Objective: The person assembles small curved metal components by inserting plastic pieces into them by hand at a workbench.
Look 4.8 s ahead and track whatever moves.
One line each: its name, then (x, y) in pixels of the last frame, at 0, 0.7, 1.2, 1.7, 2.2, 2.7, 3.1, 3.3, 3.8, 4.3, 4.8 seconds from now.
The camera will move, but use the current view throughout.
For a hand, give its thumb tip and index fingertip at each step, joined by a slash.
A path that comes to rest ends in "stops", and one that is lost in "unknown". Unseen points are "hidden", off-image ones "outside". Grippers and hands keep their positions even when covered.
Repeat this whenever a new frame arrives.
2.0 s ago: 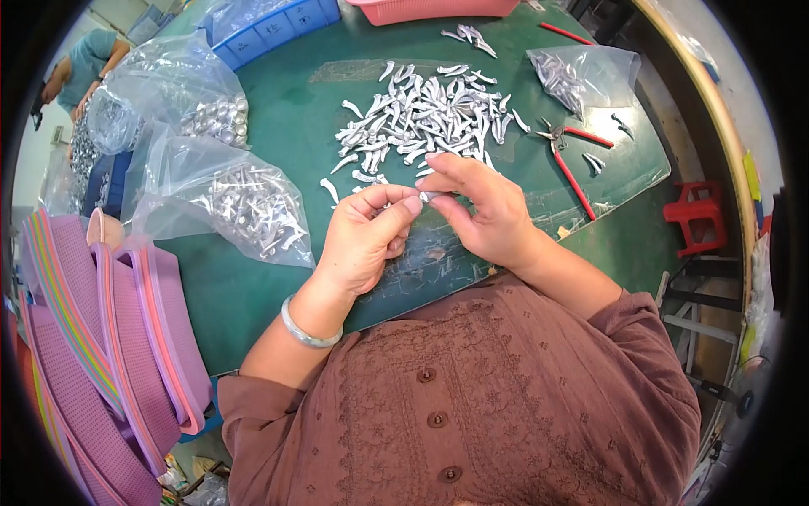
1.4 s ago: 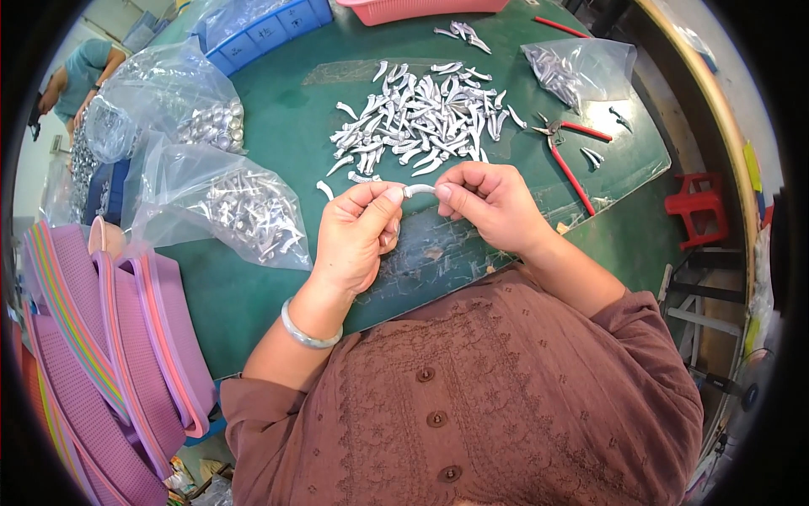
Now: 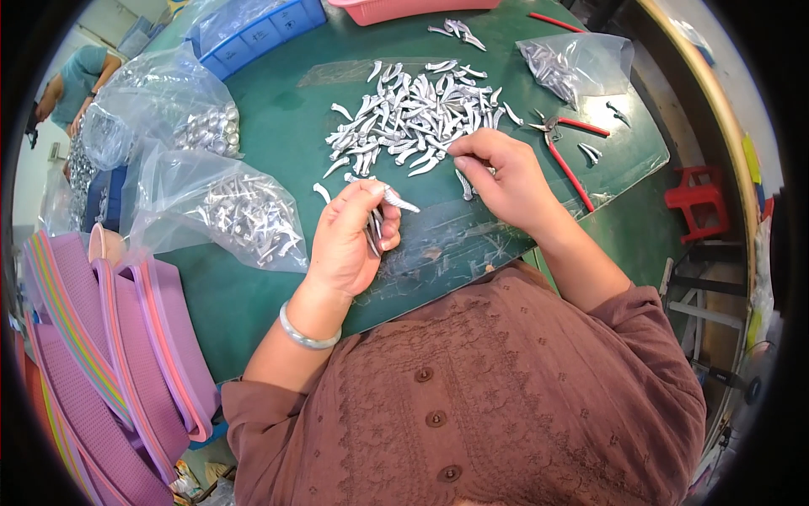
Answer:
curved silver metal piece: hidden (431, 176) (416, 185) (415, 185) (416, 187) (420, 186) (418, 195) (428, 203) (620, 118) stops
curved silver metal piece: hidden hidden hidden hidden hidden hidden hidden hidden (486, 162) (486, 162) (497, 177)
handful of curved metal pieces: (374, 230) (375, 235) (376, 237) (377, 239) (378, 239) (372, 210) (374, 212) (377, 213) (384, 233) (385, 237) (386, 243)
right hand: (465, 159)/(455, 150) (423, 157)/(415, 152) (436, 163)/(430, 157) (440, 185)/(434, 176) (442, 187)/(436, 177) (443, 188)/(435, 184) (434, 198)/(428, 193) (446, 211)/(443, 196) (627, 126)/(628, 124) (516, 172)/(502, 162) (503, 183)/(499, 171)

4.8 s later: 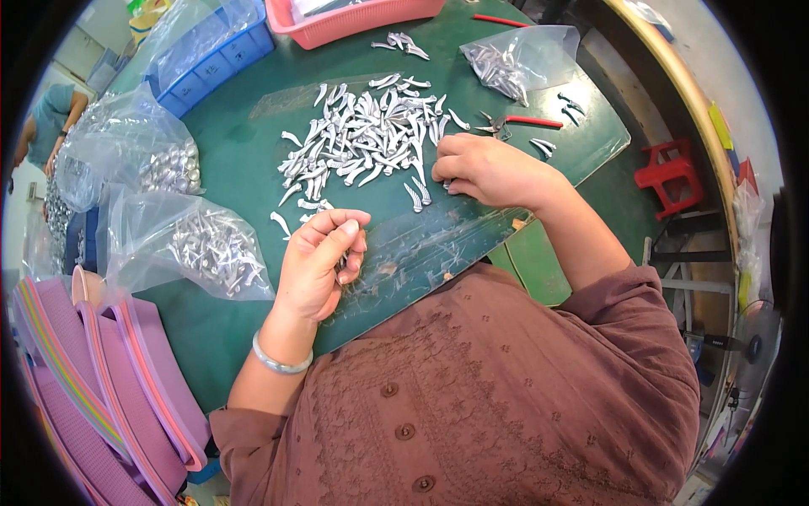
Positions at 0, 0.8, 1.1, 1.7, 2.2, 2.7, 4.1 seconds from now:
curved silver metal piece: (421, 191) (421, 191) (421, 191) (418, 173) (418, 172) (371, 207) (361, 215)
handful of curved metal pieces: (341, 263) (340, 266) (340, 263) (341, 264) (343, 262) (335, 236) (335, 256)
left hand: (352, 224)/(363, 219) (349, 225)/(362, 221) (348, 226)/(359, 221) (350, 224)/(363, 220) (353, 222)/(365, 219) (360, 225)/(366, 212) (342, 211)/(353, 208)
right hand: (455, 190)/(449, 178) (575, 41)/(577, 38) (509, 105)/(505, 95) (426, 170)/(424, 174) (429, 175)/(414, 166) (388, 207)/(370, 188) (380, 220)/(364, 193)

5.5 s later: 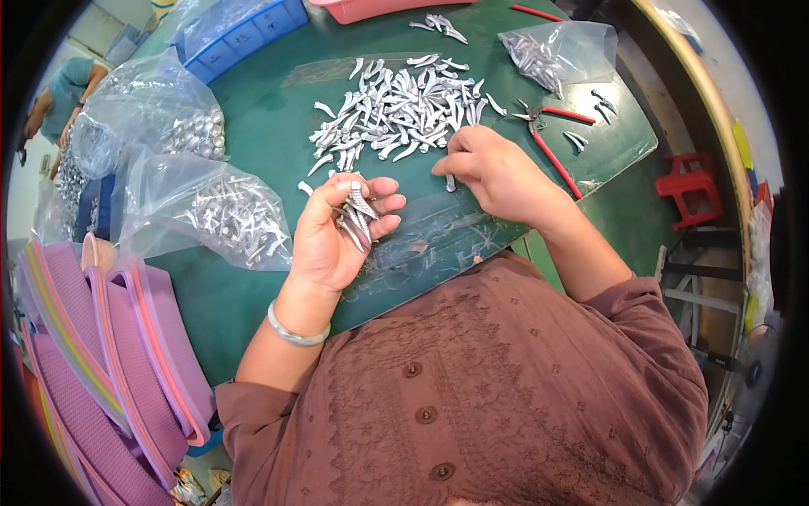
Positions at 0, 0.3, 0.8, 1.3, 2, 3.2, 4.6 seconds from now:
curved silver metal piece: (450, 182) (440, 179) (410, 192) (408, 193) (409, 189) (410, 189) hidden
handful of curved metal pieces: (355, 221) (364, 226) (377, 238) (377, 236) (364, 207) (361, 206) (364, 229)
left hand: (344, 183)/(360, 183) (362, 186)/(384, 183) (391, 199)/(403, 202) (389, 196)/(401, 201) (390, 196)/(393, 190) (390, 198)/(392, 186) (374, 187)/(381, 182)
right hand: (462, 172)/(446, 168) (454, 181)/(454, 177) (427, 191)/(430, 188) (426, 195)/(432, 190) (432, 193)/(427, 180) (439, 188)/(427, 160) (420, 133)/(411, 141)

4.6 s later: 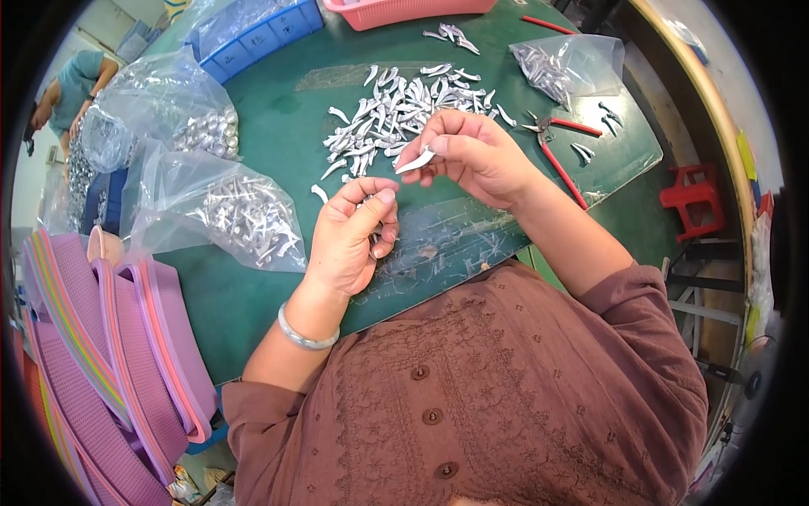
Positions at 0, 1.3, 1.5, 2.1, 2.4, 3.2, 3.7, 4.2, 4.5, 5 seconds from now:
curved silver metal piece: (416, 161) (409, 191) (545, 90) hidden hidden hidden hidden hidden hidden hidden
curved silver metal piece: hidden (476, 157) (476, 157) (476, 157) (467, 157) (423, 192) (410, 198) stops
handful of curved metal pieces: (375, 233) (370, 208) (372, 236) (375, 234) (374, 227) (373, 209) stops
right hand: (434, 141)/(425, 149) (425, 180)/(413, 182) (552, 103)/(553, 83) (531, 99)/(528, 87) (477, 159)/(480, 154) (433, 192)/(434, 190) (422, 198)/(422, 196) (421, 201)/(422, 198) (420, 201)/(421, 199) (424, 198)/(426, 192)

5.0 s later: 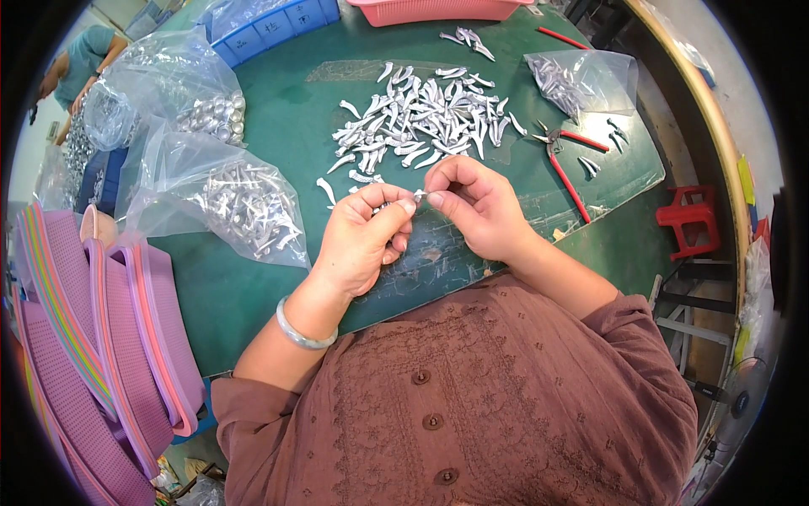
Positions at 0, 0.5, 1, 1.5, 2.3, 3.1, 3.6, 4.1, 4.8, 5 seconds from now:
curved silver metal piece: hidden hidden hidden hidden hidden (415, 178) (417, 185) (426, 189) stops
handful of curved metal pieces: (378, 211) (382, 210) (383, 204) (381, 206) (376, 223) (383, 237) (386, 238) (377, 204) stops
left hand: (409, 201)/(413, 201) (415, 203)/(417, 195) (409, 201)/(415, 191) (409, 201)/(414, 191) (375, 182)/(390, 181) (402, 197)/(410, 194) (403, 193)/(411, 196) (407, 201)/(407, 188) stops
right hand: (434, 199)/(436, 194) (440, 199)/(443, 183) (455, 191)/(451, 164) (458, 197)/(452, 166) (443, 163)/(439, 157) (429, 166)/(429, 161) (434, 178)/(433, 169) (443, 192)/(436, 167) (443, 193)/(437, 153) (443, 193)/(437, 157)

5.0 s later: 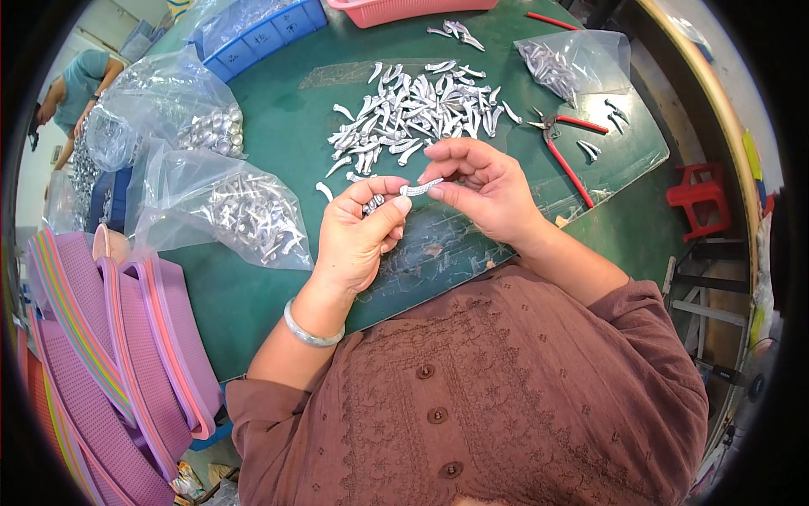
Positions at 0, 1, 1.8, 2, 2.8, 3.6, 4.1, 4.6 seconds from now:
curved silver metal piece: (421, 188) (421, 190) (419, 191) (417, 186) (463, 39) hidden hidden hidden
handful of curved metal pieces: (374, 205) (373, 204) (374, 206) (371, 204) (291, 243) hidden hidden hidden
clear plastic bag of curved metal pieces: (229, 209) (229, 209) (229, 209) (229, 209) (229, 209) (230, 211) (232, 211) (194, 205)
left hand: (403, 199)/(402, 187) (403, 197)/(404, 185) (405, 199)/(404, 187) (400, 198)/(400, 185) (309, 209)/(318, 190) (185, 182)/(189, 185) (177, 172)/(189, 169) (308, 202)/(317, 188)
right hand: (437, 188)/(428, 152) (437, 194)/(432, 159) (434, 191)/(426, 161) (438, 182)/(429, 154) (469, 40)/(467, 33) (409, 140)/(404, 132) (362, 148)/(362, 140) (381, 143)/(364, 136)

